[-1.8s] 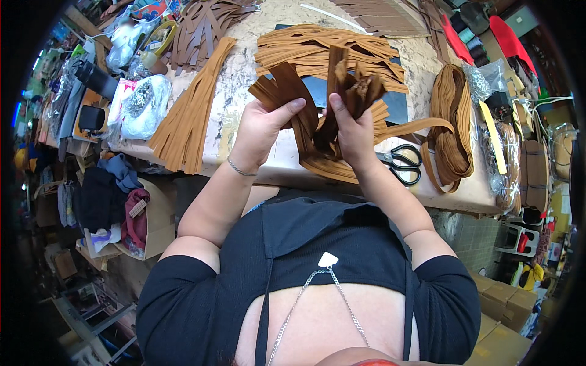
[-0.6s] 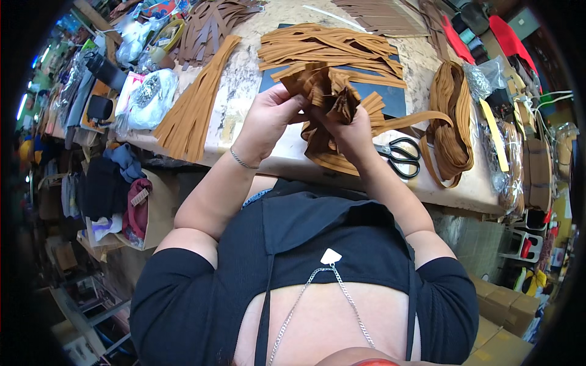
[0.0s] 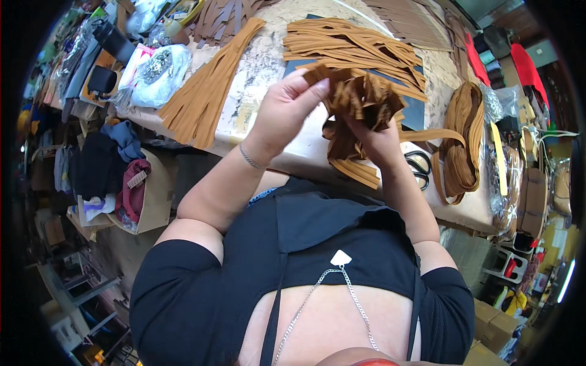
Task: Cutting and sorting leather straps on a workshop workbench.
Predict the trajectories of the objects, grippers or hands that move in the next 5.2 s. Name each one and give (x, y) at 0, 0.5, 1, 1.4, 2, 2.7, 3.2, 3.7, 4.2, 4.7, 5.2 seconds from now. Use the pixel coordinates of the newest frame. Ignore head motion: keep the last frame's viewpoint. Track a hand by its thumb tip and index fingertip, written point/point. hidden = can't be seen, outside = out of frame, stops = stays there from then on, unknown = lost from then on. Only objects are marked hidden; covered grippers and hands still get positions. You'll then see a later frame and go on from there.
bundle of tan strips: (353, 124) (322, 73) (294, 87) (215, 79) (218, 87) (209, 73) (212, 79) stops
bundle of tan strips: hidden hidden hidden hidden hidden (335, 72) (337, 72) (332, 101) (324, 104) stops
left hand: (327, 86)/(339, 85) (323, 126)/(327, 84) (290, 152)/(311, 130) (203, 126)/(190, 103) (212, 75)/(193, 74) (243, 54)/(238, 36) (303, 54)/(313, 53) (284, 53)/(299, 53) (292, 55)/(299, 60) (292, 54)/(306, 57) (292, 51)/(299, 64)
right hand: (345, 115)/(344, 94) (365, 7)/(352, 8) (323, 4)/(311, 9) (259, 8)/(276, 13) (328, 72)/(325, 64) (324, 74)/(326, 69) (313, 78)/(317, 75) (369, 87)/(380, 92) (324, 51)/(322, 47) (318, 62)/(319, 57) (329, 55)/(324, 47)

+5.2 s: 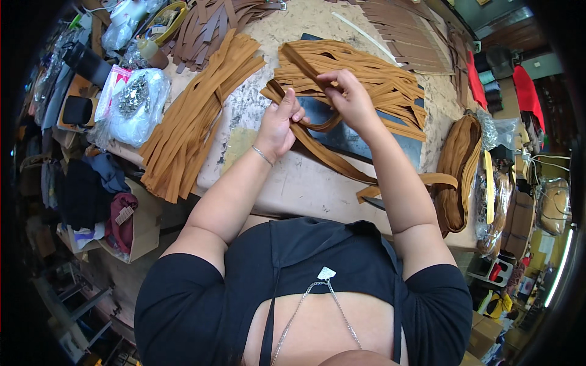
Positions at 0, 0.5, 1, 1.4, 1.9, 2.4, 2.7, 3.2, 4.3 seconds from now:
bundle of tan strips: (316, 146) (319, 147) (320, 137) (311, 136) (315, 137) (312, 138) (308, 137) (313, 140) (321, 145)
brown wooden stick: hidden hidden hidden hidden hidden (458, 66) (426, 43) (414, 51) hidden
left hand: (286, 87)/(293, 102) (287, 91)/(301, 98) (272, 84)/(286, 93) (268, 85)/(281, 93) (268, 85)/(281, 93) (273, 86)/(286, 95) (274, 89)/(289, 99) (275, 87)/(289, 97) (304, 85)/(316, 95)
right hand: (327, 90)/(322, 81) (316, 128)/(317, 114) (399, 150)/(399, 142) (481, 132)/(483, 133) (474, 138)/(474, 142) (464, 79)/(466, 84) (430, 51)/(435, 50) (454, 74)/(459, 71) (476, 140)/(474, 131)

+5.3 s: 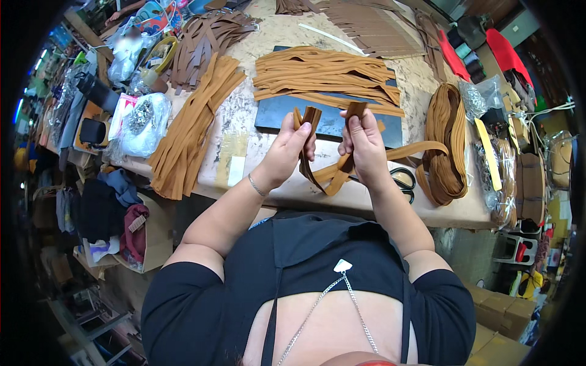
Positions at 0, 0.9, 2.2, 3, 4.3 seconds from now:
bundle of tan strips: (319, 172) (321, 171) (303, 159) (290, 152) (292, 140)
left hand: (307, 126)/(312, 125) (297, 124)/(317, 125) (295, 112)/(299, 110) (271, 100)/(277, 98) (254, 96)/(262, 101)
right hand: (350, 118)/(341, 114) (336, 132)/(328, 130) (301, 120)/(298, 104) (305, 115)/(310, 114) (284, 91)/(287, 88)

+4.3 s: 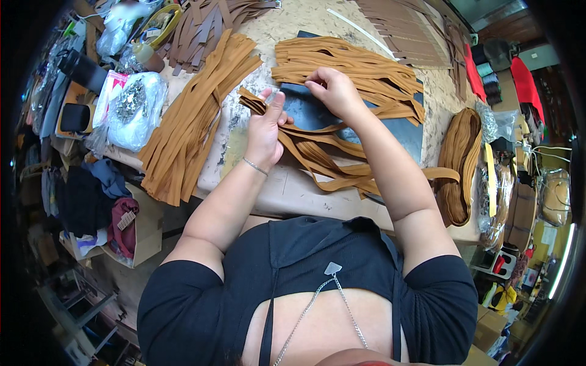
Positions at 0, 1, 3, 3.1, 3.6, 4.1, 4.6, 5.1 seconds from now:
bundle of tan strips: (311, 151) (319, 138) (321, 136) (321, 136) (324, 137) (322, 137) (324, 133) (326, 132)
left hand: (274, 92)/(281, 98) (277, 83)/(292, 89) (279, 85)/(291, 93) (273, 83)/(286, 94) (273, 83)/(287, 85) (272, 83)/(283, 98) (283, 85)/(294, 94) (292, 76)/(300, 79)
right hand: (306, 88)/(310, 84) (318, 82)/(319, 78) (320, 84)/(323, 80) (326, 82)/(330, 78) (326, 76)/(330, 74) (321, 91)/(325, 87) (312, 89)/(315, 85) (306, 81)/(310, 82)

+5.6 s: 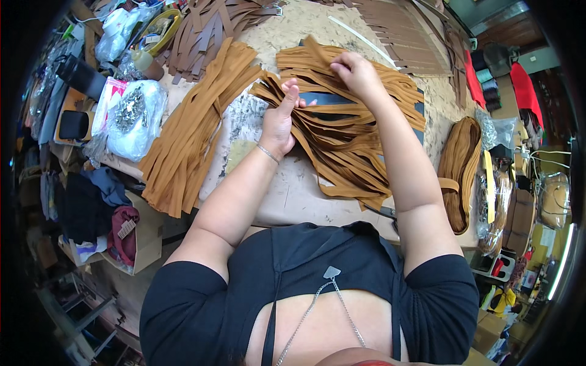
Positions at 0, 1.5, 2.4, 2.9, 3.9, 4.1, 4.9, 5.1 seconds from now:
bundle of tan strips: (330, 139) (331, 139) (330, 139) (329, 138) (329, 138) (331, 138) (320, 205) (332, 208)
left hand: (292, 86)/(299, 83) (294, 89)/(297, 84) (288, 86)/(302, 96) (290, 88)/(301, 93) (291, 89)/(299, 96) (299, 92)/(300, 88) (337, 159)/(339, 148) (347, 173)/(354, 161)
right hand: (331, 70)/(333, 67) (306, 90)/(309, 91) (325, 90)/(326, 85) (312, 78)/(314, 77) (329, 72)/(330, 69) (324, 74)/(324, 71) (358, 169)/(354, 137) (345, 183)/(348, 157)

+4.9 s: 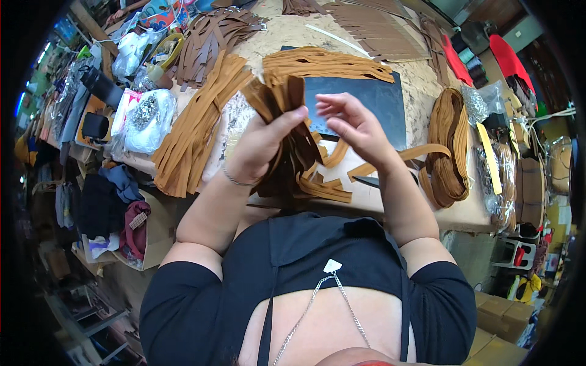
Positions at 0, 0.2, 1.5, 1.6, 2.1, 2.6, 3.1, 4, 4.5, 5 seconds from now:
bundle of tan strips: (293, 154) (309, 162) (308, 165) (308, 166) (310, 168) (310, 169) (306, 172) (307, 170) (309, 172) (313, 174)
left hand: (299, 110)/(302, 105) (314, 126)/(321, 119) (314, 133)/(316, 120) (316, 133)/(318, 120) (319, 132)/(323, 123) (316, 134)/(321, 124) (315, 131)/(317, 121) (317, 134)/(322, 123) (318, 135)/(320, 124) (321, 132)/(326, 123)
right hand: (327, 126)/(319, 101) (317, 138)/(316, 116) (322, 137)/(325, 128) (327, 137)/(326, 129) (331, 135)/(328, 126) (324, 145)/(326, 126) (321, 144)/(320, 130) (327, 143)/(325, 132) (329, 140)/(332, 120) (325, 145)/(334, 126)

